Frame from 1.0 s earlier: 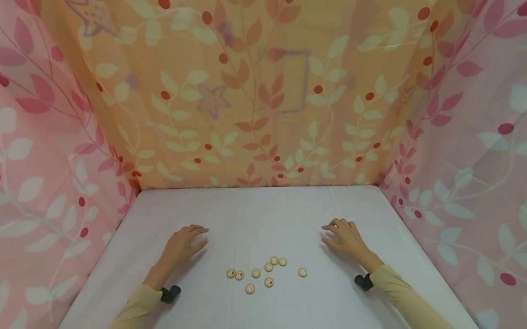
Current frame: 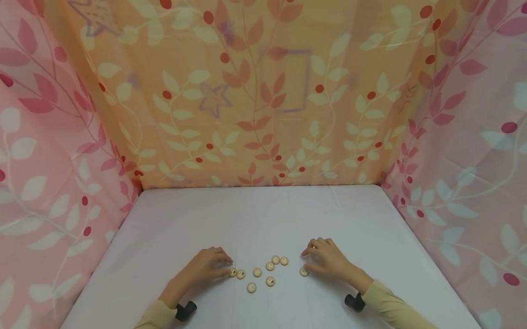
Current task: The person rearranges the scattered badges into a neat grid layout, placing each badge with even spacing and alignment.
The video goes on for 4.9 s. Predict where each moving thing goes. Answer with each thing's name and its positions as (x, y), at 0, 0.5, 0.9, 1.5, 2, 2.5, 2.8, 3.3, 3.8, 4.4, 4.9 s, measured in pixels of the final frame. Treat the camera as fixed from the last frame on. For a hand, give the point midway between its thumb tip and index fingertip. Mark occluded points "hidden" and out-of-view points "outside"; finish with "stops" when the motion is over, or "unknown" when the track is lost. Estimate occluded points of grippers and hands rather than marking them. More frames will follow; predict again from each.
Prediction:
round cream badge: (304, 271) (303, 271) (303, 270) (303, 270) (304, 264) (302, 253) (303, 244) (304, 234) (305, 227) (304, 222) (303, 219)
right hand: (303, 263) (300, 273) (300, 274) (300, 274) (301, 266) (300, 255) (301, 247) (302, 235) (303, 228) (302, 223) (302, 220)

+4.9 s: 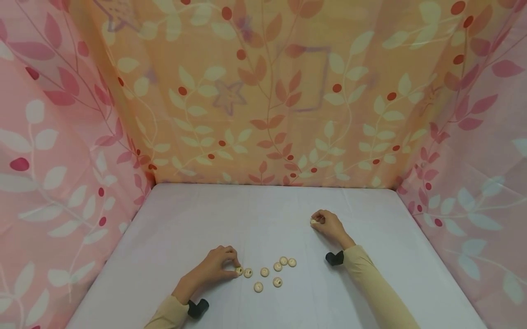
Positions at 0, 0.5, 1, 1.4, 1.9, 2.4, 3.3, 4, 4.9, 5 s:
right hand: (312, 222) (313, 222) (315, 227) (313, 231) (307, 238) (303, 245) (294, 261) (290, 266) (291, 263) (292, 262)

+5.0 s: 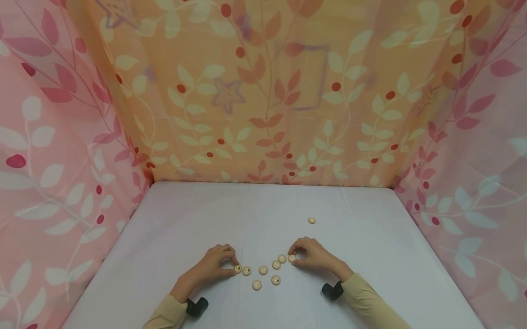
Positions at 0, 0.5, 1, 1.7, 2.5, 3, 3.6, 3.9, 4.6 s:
round cream badge: (291, 258) (298, 252) (306, 248) (319, 239) (327, 228) (327, 224) stops
right hand: (291, 261) (296, 255) (305, 251) (318, 240) (325, 230) (326, 226) stops

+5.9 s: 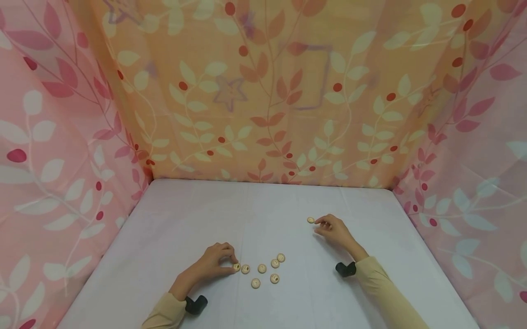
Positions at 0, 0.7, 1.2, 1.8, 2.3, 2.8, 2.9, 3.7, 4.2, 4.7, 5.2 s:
round cream badge: (281, 258) (281, 258) (281, 258) (281, 258) (281, 258) (281, 257) (281, 257) (281, 257) (285, 254) (289, 251) (296, 248)
right hand: (315, 228) (301, 238) (293, 246) (284, 253) (278, 258) (278, 260) (278, 260) (278, 260) (282, 256) (287, 253) (294, 251)

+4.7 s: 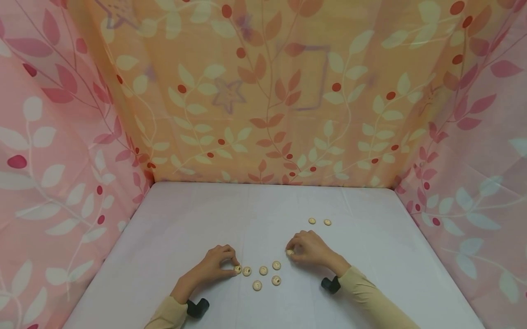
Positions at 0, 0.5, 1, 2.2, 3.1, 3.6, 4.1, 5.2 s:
round cream badge: (290, 252) (297, 250) (307, 246) (328, 236) (340, 227) (342, 224) (343, 222) hidden
right hand: (288, 255) (295, 252) (305, 248) (328, 238) (338, 228) (341, 224) (342, 223) (337, 227)

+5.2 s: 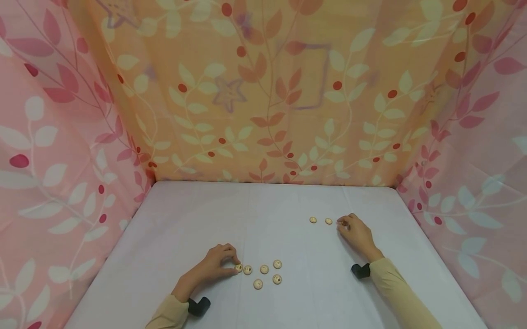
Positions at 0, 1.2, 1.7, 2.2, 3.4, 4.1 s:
right hand: (338, 226) (322, 235) (313, 241) (303, 246) (279, 263) (275, 267)

